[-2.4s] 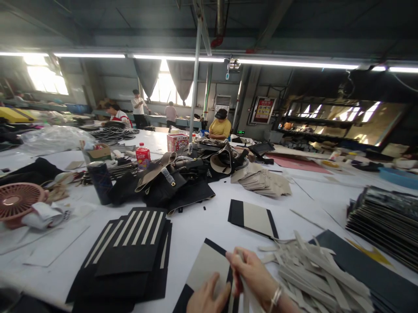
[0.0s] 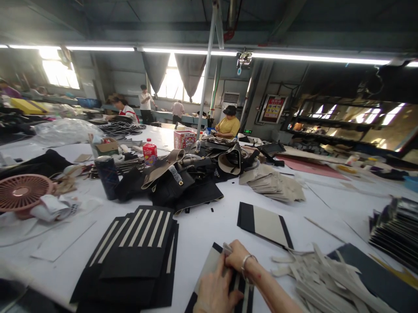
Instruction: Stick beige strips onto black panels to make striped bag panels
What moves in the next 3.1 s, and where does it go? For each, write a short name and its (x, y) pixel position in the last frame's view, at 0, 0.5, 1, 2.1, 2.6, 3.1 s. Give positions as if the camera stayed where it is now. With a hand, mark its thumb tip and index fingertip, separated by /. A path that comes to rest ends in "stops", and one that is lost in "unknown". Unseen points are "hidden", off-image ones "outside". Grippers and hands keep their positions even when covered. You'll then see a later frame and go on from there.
black panel with beige stripes: (221, 283) (223, 294) (222, 283) (226, 284) (230, 283) (234, 281)
bunch of beige strips: (228, 250) (232, 258) (231, 270) (223, 245) (223, 262) (223, 281)
left hand: (239, 299)/(234, 270) outside/(222, 312) outside/(224, 279) outside/(216, 295) unknown
right hand: (228, 268)/(227, 264) (225, 267)/(228, 265) (215, 277)/(221, 278) (218, 258)/(220, 254) outside (238, 284)/(217, 261)

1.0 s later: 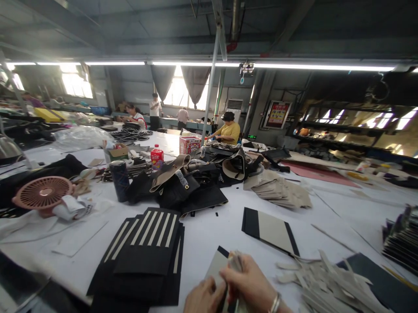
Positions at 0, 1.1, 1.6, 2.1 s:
black panel with beige stripes: (227, 285) (230, 287) (234, 285) (238, 284)
bunch of beige strips: (235, 270) (227, 247) (228, 264) (228, 283)
left hand: outside/(228, 281) outside/(221, 297) unknown
right hand: (220, 275)/(226, 277) (223, 260)/(225, 256) outside (243, 287)/(222, 264)

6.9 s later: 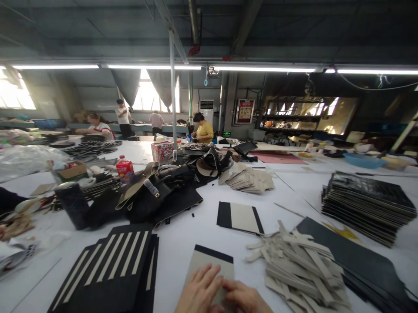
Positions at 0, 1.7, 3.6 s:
bunch of beige strips: hidden (262, 300) (225, 291)
left hand: outside/(223, 282) (232, 292)/(231, 273) unknown
right hand: (230, 295)/(229, 289) (242, 269)/(243, 274) (212, 276)/(214, 277)

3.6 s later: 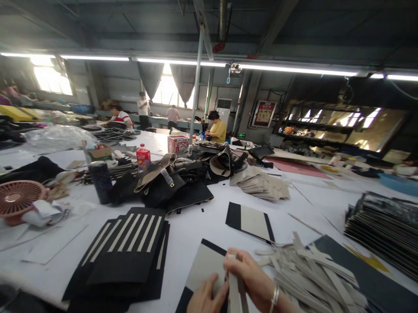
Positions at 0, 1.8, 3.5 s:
bunch of beige strips: (235, 287) (229, 280) (213, 269)
right hand: (223, 270)/(225, 272) (216, 269)/(220, 269) (197, 276)/(203, 277)

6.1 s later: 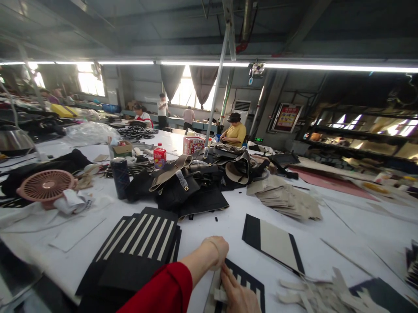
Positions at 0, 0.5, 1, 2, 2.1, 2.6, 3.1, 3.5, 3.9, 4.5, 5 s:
black panel with beige stripes: (238, 293) (236, 303) outside stops
bunch of beige strips: (221, 295) (220, 295) outside hidden hidden hidden hidden hidden hidden hidden hidden
left hand: (219, 271)/(222, 265) outside outside outside outside outside outside outside outside outside outside
right hand: (241, 305)/(219, 270) (241, 303)/(219, 270) outside/(217, 297) (230, 293)/(221, 272) stops

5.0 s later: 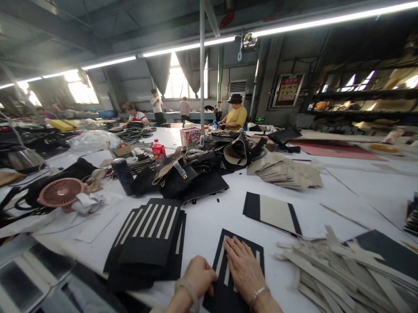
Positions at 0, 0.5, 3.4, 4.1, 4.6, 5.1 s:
black panel with beige covering: (272, 212) (272, 212) (273, 212) (223, 274) stops
right hand: (232, 258)/(222, 242) (231, 258)/(222, 242) (263, 218)/(257, 217) unknown

